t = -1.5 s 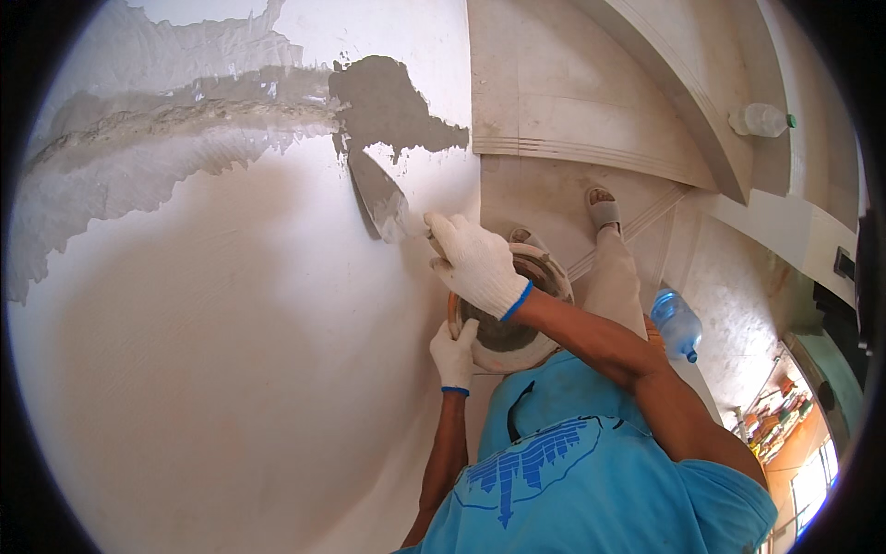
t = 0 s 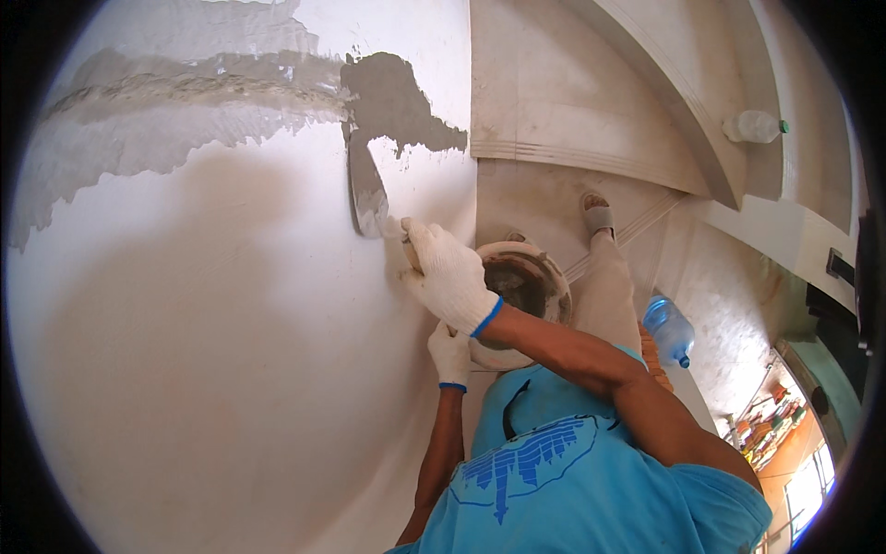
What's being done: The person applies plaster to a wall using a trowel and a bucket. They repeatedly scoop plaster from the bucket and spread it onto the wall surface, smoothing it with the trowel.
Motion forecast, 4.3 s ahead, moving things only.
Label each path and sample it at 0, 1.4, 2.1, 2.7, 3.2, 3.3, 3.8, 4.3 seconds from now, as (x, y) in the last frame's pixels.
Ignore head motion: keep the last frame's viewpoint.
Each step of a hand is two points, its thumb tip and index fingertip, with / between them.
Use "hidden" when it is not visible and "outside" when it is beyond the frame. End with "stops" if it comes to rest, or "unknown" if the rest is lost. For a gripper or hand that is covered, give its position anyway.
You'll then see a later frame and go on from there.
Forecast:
metal trowel with wooden handle: (374, 209) (409, 173) (623, 198) (657, 181) (683, 223) (684, 222) (671, 203) (667, 206)
orange plaster bucket: (518, 298) (513, 280) (509, 256) (501, 255) (484, 284) (484, 286) (480, 287) (482, 293)
left hand: (469, 317)/(465, 318) (473, 282)/(472, 280) (466, 272)/(466, 273) (462, 291)/(456, 284) (449, 325)/(444, 322) (447, 327)/(440, 323) (441, 331)/(437, 326) (442, 338)/(437, 333)
right hand: (411, 270)/(409, 226) (442, 245)/(443, 191) (637, 283)/(634, 225) (681, 225)/(681, 206) (694, 249)/(698, 252) (695, 247)/(699, 249) (692, 217)/(693, 216) (689, 216)/(691, 218)

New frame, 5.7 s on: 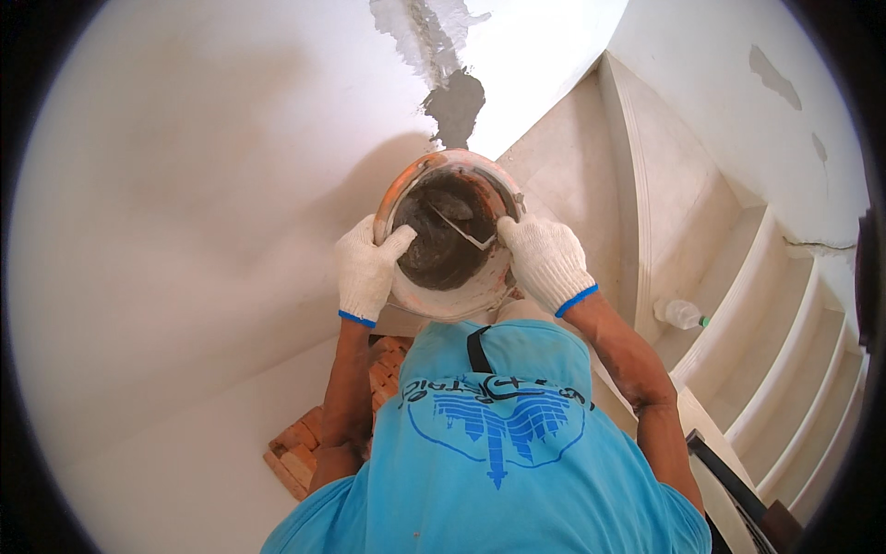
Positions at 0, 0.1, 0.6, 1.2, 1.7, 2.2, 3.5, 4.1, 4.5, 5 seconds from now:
metal trowel with wooden handle: (468, 237) (470, 244) (471, 241) (470, 266) (466, 271) (513, 184) (432, 132) (401, 121) (429, 118) (394, 117)
orange plaster bucket: (448, 235) (449, 236) (455, 237) (459, 248) (451, 242) (423, 245) (406, 266) (403, 279) stops
left hand: (409, 229)/(395, 243) (409, 230)/(392, 243) (416, 227)/(399, 240) (429, 231)/(416, 231) (415, 224)/(406, 234) (373, 243)/(369, 250) (382, 247)/(364, 252) (387, 251)/(376, 254) stops
right hand: (519, 250)/(516, 238) (522, 252)/(518, 243) (512, 249)/(512, 239) (502, 254)/(500, 248) (525, 269)/(504, 262) (542, 255)/(525, 219) (420, 183)/(442, 172) (376, 189)/(406, 173) (406, 174)/(433, 163) (381, 184)/(414, 159)

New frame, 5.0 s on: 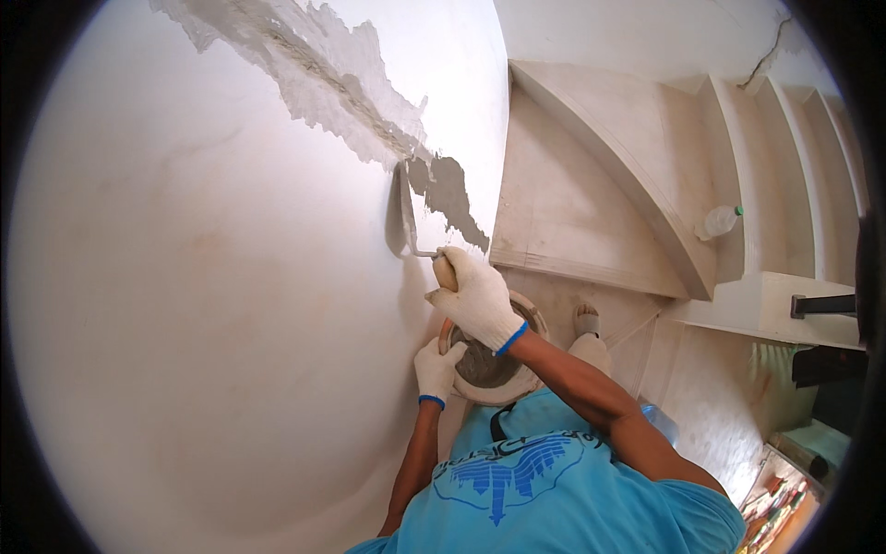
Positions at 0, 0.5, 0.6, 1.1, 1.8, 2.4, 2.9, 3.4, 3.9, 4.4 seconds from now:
metal trowel with wooden handle: (410, 230) (426, 224) (424, 226) (438, 226) (419, 222) (416, 223) (426, 232) (420, 230) (520, 308) (529, 338)
orange plaster bucket: (491, 356) (491, 356) (491, 357) (491, 356) (492, 360) (499, 346) (502, 344) (503, 341) (495, 337) (507, 327)
left hand: (462, 346)/(456, 351) (463, 347)/(455, 353) (462, 348)/(455, 353) (463, 346)/(457, 350) (459, 349)/(456, 349) (453, 349)/(451, 346) (451, 349)/(451, 344) (451, 344)/(449, 339) (462, 334)/(454, 343) (477, 324)/(469, 327)
right hand: (435, 291)/(447, 255) (433, 278)/(449, 259) (431, 282)/(446, 262) (447, 283)/(463, 262) (427, 281)/(442, 249) (422, 285)/(438, 252) (430, 293)/(445, 261) (428, 300)/(440, 261) (558, 340)/(549, 309) (566, 340)/(565, 336)

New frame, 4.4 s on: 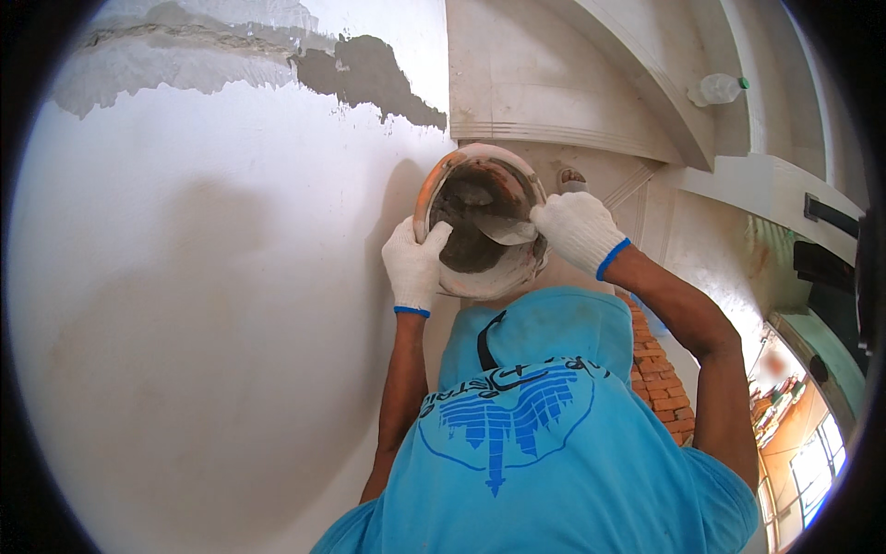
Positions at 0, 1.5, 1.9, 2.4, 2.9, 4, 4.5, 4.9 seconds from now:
metal trowel with wooden handle: (509, 230) (503, 245) (498, 180) (380, 118) (371, 119) (360, 121) (364, 123) (369, 131)
orange plaster bucket: (480, 222) (463, 214) (466, 224) (473, 241) (471, 249) (472, 257) (474, 259) (478, 260)
left hand: (443, 226)/(435, 231) (424, 215)/(416, 227) (428, 220)/(420, 236) (440, 239)/(430, 252) (441, 244)/(431, 257) stops
right hand: (554, 227)/(552, 222) (565, 245)/(543, 241) (552, 215)/(524, 192) (432, 169)/(424, 128) (414, 171)/(413, 126) (395, 186)/(398, 134) (395, 187)/(401, 136) (398, 195)/(402, 143)

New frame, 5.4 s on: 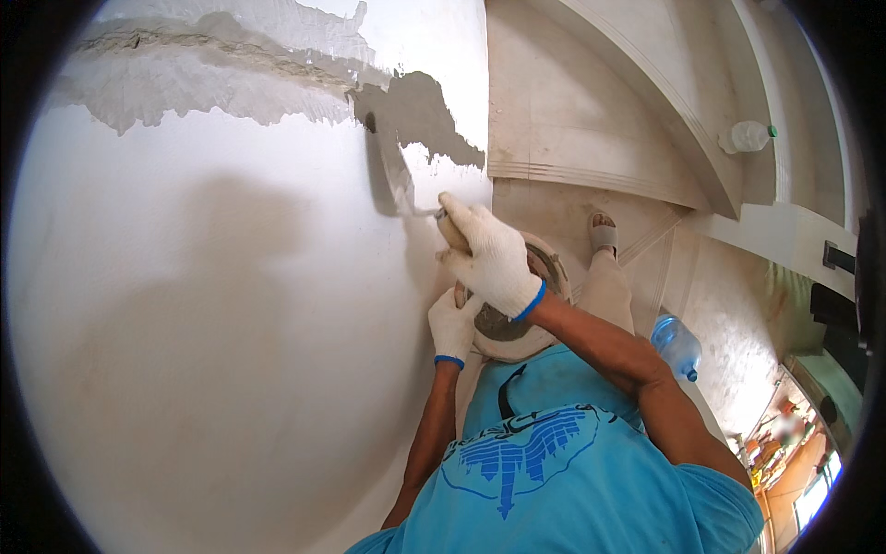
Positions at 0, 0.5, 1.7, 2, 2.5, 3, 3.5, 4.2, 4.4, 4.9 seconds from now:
metal trowel with wooden handle: (400, 186) (395, 207) (363, 185) (394, 148) (434, 197) (438, 148) (397, 141) (395, 129) (370, 172) (485, 193)
orange plaster bucket: (512, 312) (519, 294) (519, 290) (515, 304) (517, 302) (520, 293) (515, 295) (516, 290) (527, 277) (520, 289)
left hand: (480, 295)/(471, 301) (478, 296)/(469, 297) (475, 297)/(465, 301) (484, 294)/(475, 299) (486, 287)/(481, 289) stops
right hand: (445, 253)/(445, 196) (445, 268)/(442, 208) (418, 258)/(414, 200) (430, 229)/(436, 166) (488, 265)/(475, 200) (470, 217)/(476, 167) (428, 210)/(438, 154) (431, 213)/(440, 149) (426, 251)/(425, 183) (511, 264)/(515, 208)

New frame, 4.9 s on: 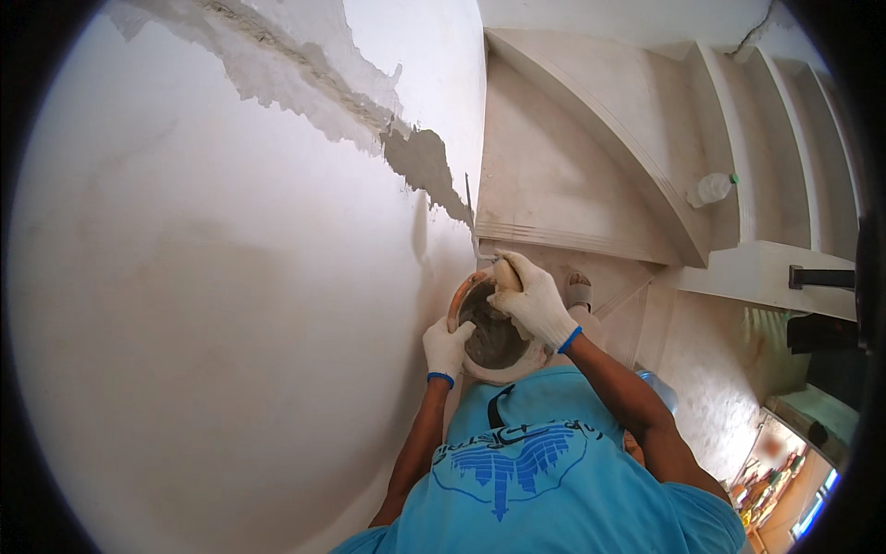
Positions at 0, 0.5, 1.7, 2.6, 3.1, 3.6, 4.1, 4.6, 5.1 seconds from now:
metal trowel with wooden handle: (475, 235) (418, 199) (403, 239) (437, 241) (403, 272) (563, 261) (579, 273) (590, 268) (575, 247)
orange plaster bucket: (500, 328) (497, 332) (503, 325) (504, 330) (501, 325) (501, 319) (521, 292) (531, 273) (539, 266)
left hand: (471, 324)/(466, 325) (469, 326)/(463, 330) (455, 330)/(449, 326) (460, 329)/(457, 325) (458, 326)/(456, 323) (468, 321)/(463, 323) (484, 298)/(478, 308) (494, 282)/(483, 299) (505, 258)/(483, 266)
right hand: (494, 296)/(499, 251) (431, 258)/(446, 216) (433, 302)/(439, 255) (444, 292)/(452, 265) (454, 336)/(445, 289) (584, 321)/(574, 291) (632, 300)/(617, 273) (648, 273)/(625, 254) (634, 234)/(626, 225)

